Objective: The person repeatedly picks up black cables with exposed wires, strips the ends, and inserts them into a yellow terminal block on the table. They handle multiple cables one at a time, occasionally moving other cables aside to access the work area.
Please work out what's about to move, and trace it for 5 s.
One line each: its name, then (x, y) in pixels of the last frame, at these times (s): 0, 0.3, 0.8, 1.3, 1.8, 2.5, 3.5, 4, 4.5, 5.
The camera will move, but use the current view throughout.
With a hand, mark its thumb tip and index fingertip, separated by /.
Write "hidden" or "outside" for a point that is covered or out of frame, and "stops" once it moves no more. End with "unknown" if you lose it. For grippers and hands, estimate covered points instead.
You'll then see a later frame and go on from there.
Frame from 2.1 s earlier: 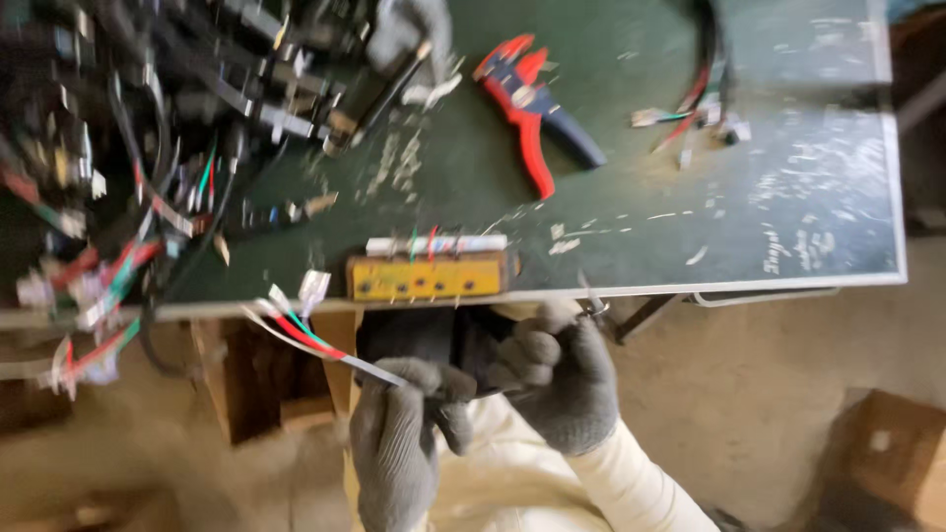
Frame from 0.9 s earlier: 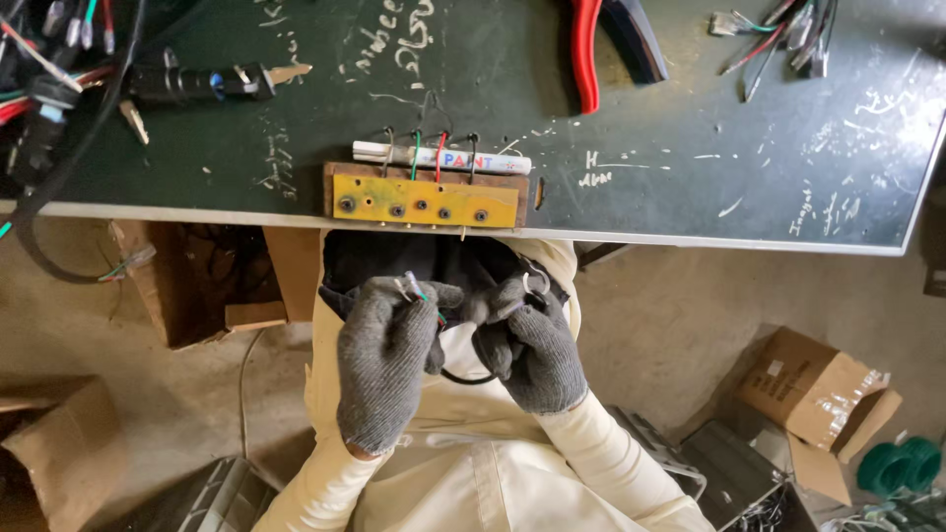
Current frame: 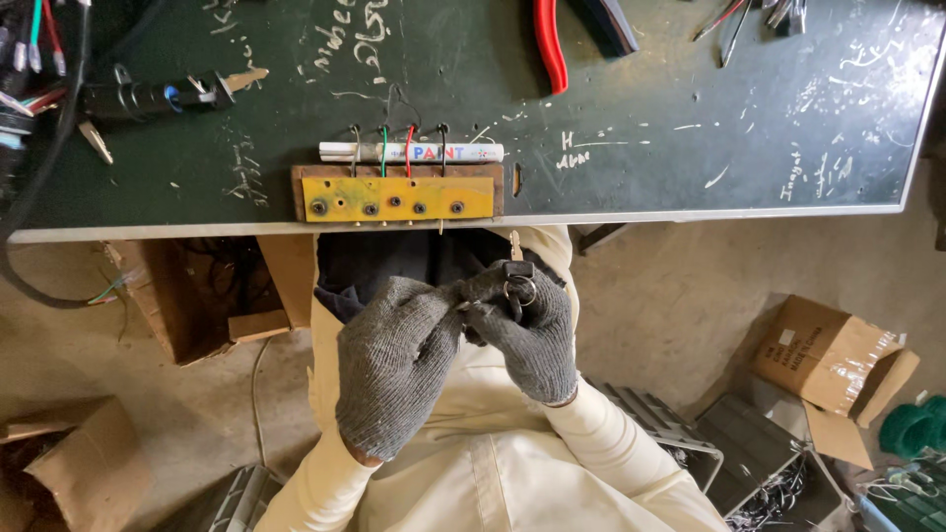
black cable with key switch and coloured wires: (485, 313) (484, 312) (478, 318) (479, 315) (481, 316) (479, 317) (459, 349) (458, 341) (452, 322) (445, 299)
left hand: (452, 316)/(455, 293) (446, 317)/(440, 305) (439, 316)/(432, 312) (440, 313)/(433, 307) (452, 322)/(445, 311) (443, 325)/(436, 319) (364, 300)/(362, 293) (401, 317)/(399, 313) (402, 296)/(401, 292) (391, 270)/(382, 272)
right hand: (471, 311)/(475, 292) (476, 313)/(482, 299) (459, 321)/(459, 310) (464, 317)/(462, 301) (470, 314)/(472, 300) (464, 321)/(468, 311) (536, 301)/(495, 300) (464, 293)/(442, 295) (445, 254)/(431, 255) (443, 248)/(437, 237)

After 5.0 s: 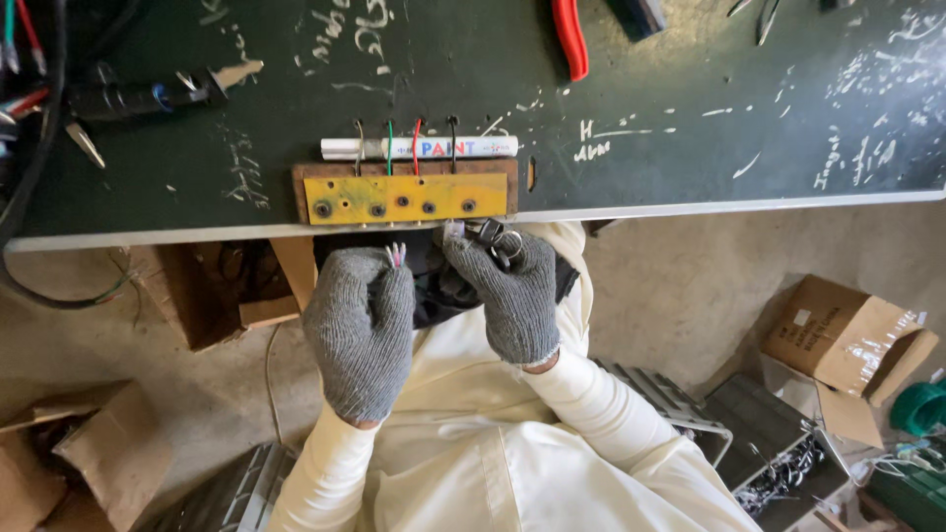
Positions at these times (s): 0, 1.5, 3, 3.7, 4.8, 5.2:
black cable with key switch and coloured wires: (455, 296) (445, 293) (448, 294) (440, 303) (446, 314) (447, 316)
left hand: (399, 267)/(390, 269) (386, 245)/(372, 240) (413, 240)/(400, 257) (381, 258)/(368, 264) (410, 267)/(398, 264) (412, 269)/(399, 267)
right hand: (452, 241)/(446, 230) (446, 245)/(442, 236) (441, 245)/(436, 232) (453, 254)/(450, 252) (447, 253)/(440, 248) (448, 252)/(440, 246)

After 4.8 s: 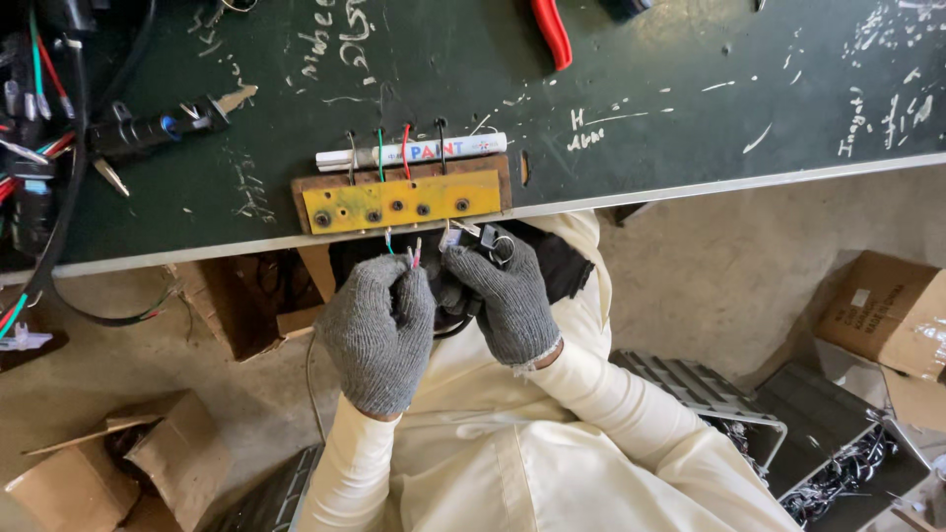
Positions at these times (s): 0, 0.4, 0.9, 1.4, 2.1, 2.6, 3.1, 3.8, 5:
black cable with key switch and coloured wires: (455, 313) (457, 315) (457, 314) (457, 301) (453, 306) (448, 312) (459, 313) (470, 312) (472, 299)
left hand: (416, 270)/(403, 267) (417, 272)/(404, 270) (417, 270)/(404, 268) (418, 256)/(404, 263) (384, 256)/(378, 261) (372, 249)/(364, 261) (370, 237)/(363, 248) (516, 365)/(496, 326) (461, 339)/(445, 335)
right hand: (454, 254)/(448, 249) (454, 253)/(447, 247) (455, 252)/(450, 253) (454, 257)/(457, 240) (456, 245)/(457, 237) (459, 243)/(463, 252) (522, 252)/(491, 257) (504, 397)/(459, 283) (473, 344)/(478, 341)

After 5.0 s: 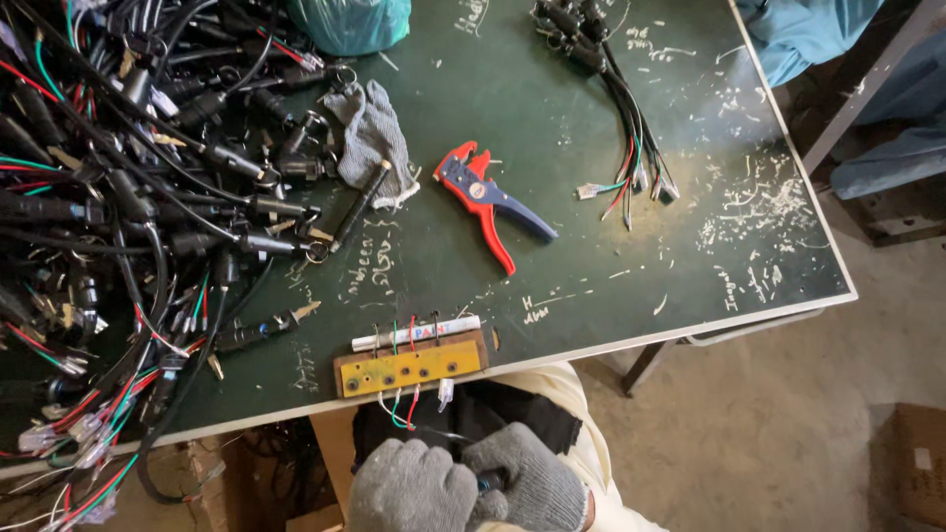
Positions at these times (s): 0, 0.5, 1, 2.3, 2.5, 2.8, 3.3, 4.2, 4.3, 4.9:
black cable with key switch and coloured wires: (466, 451) (455, 465) (472, 460) (481, 506) (554, 506) (659, 254) (575, 117) stops
left hand: (461, 494)/(446, 489) (410, 509)/(394, 498) (472, 498)/(459, 487) outside/(502, 471) outside/(526, 508) (589, 429)/(577, 404) (606, 379)/(578, 316) (602, 376)/(575, 337) (602, 377)/(575, 340) (595, 375)/(572, 355)
right hand: (476, 508)/(482, 506) (470, 500)/(470, 489) (465, 517)/(467, 489) outside outside (670, 430)/(699, 321) (601, 311)/(616, 256) (516, 260)/(511, 201) (513, 271)/(507, 215) (497, 272)/(500, 214)

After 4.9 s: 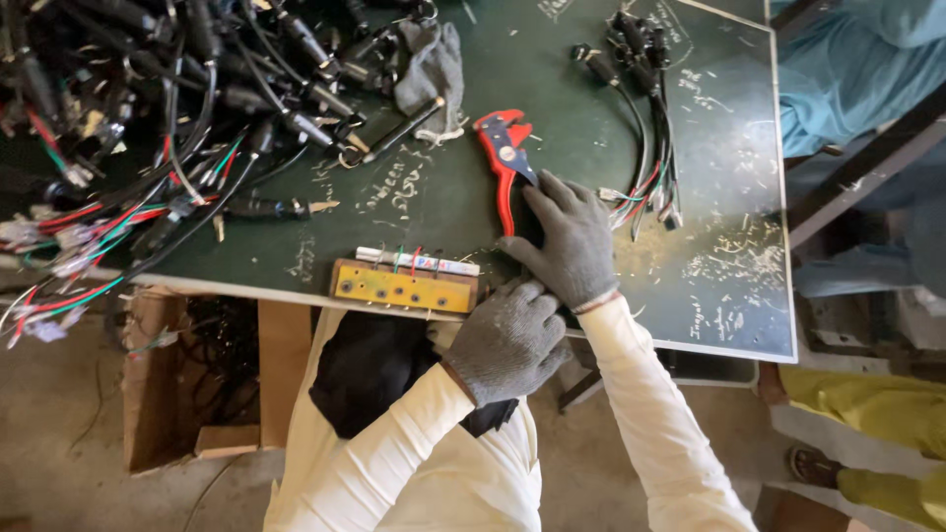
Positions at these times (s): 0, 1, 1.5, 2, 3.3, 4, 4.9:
black cable with key switch and coloured wires: hidden hidden (243, 19) (467, 360) (429, 439) (435, 447) (443, 414)
red and blue wire stripper: (511, 163) (476, 34) (496, 47) (496, 47) hidden hidden hidden
left hand: (565, 357)/(551, 332) (454, 311)/(451, 294) (273, 79)/(259, 81) (440, 339)/(444, 304) (399, 394)/(407, 378) (411, 394)/(410, 387) (412, 417)/(409, 406)
right hand: (507, 240)/(529, 188) (480, 70)/(516, 31) (534, 295)/(557, 249) (535, 373)/(513, 328) (466, 410)/(453, 408) (462, 392)/(448, 390) (422, 420)/(426, 401)

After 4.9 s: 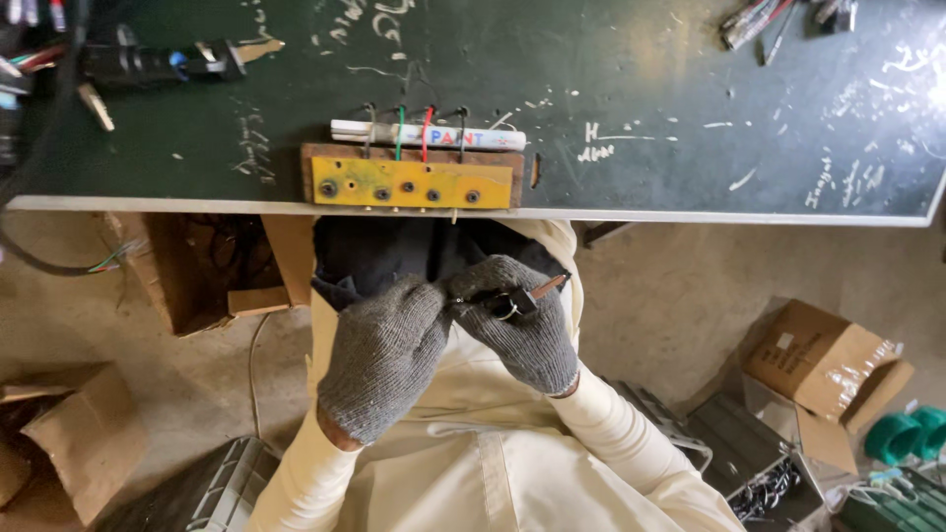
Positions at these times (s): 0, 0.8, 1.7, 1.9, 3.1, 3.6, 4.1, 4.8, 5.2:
black cable with key switch and coloured wires: (480, 307) (482, 311) (482, 313) (481, 315) (457, 348) (456, 315) (445, 292) stops
left hand: (444, 315)/(438, 303) (446, 306)/(442, 298) (443, 306)/(436, 302) (445, 304)/(437, 301) (420, 289)/(421, 279) (411, 286)/(410, 282) (388, 267)/(385, 266) (367, 230)/(355, 245) (389, 252)/(376, 255)
right hand: (456, 313)/(458, 292) (480, 297)/(483, 283) (473, 305)/(474, 296) (470, 307)/(471, 297) (473, 288)/(455, 274) (461, 257)/(446, 259) (459, 236)/(458, 240) (460, 238)/(458, 237) (457, 243)/(455, 236)

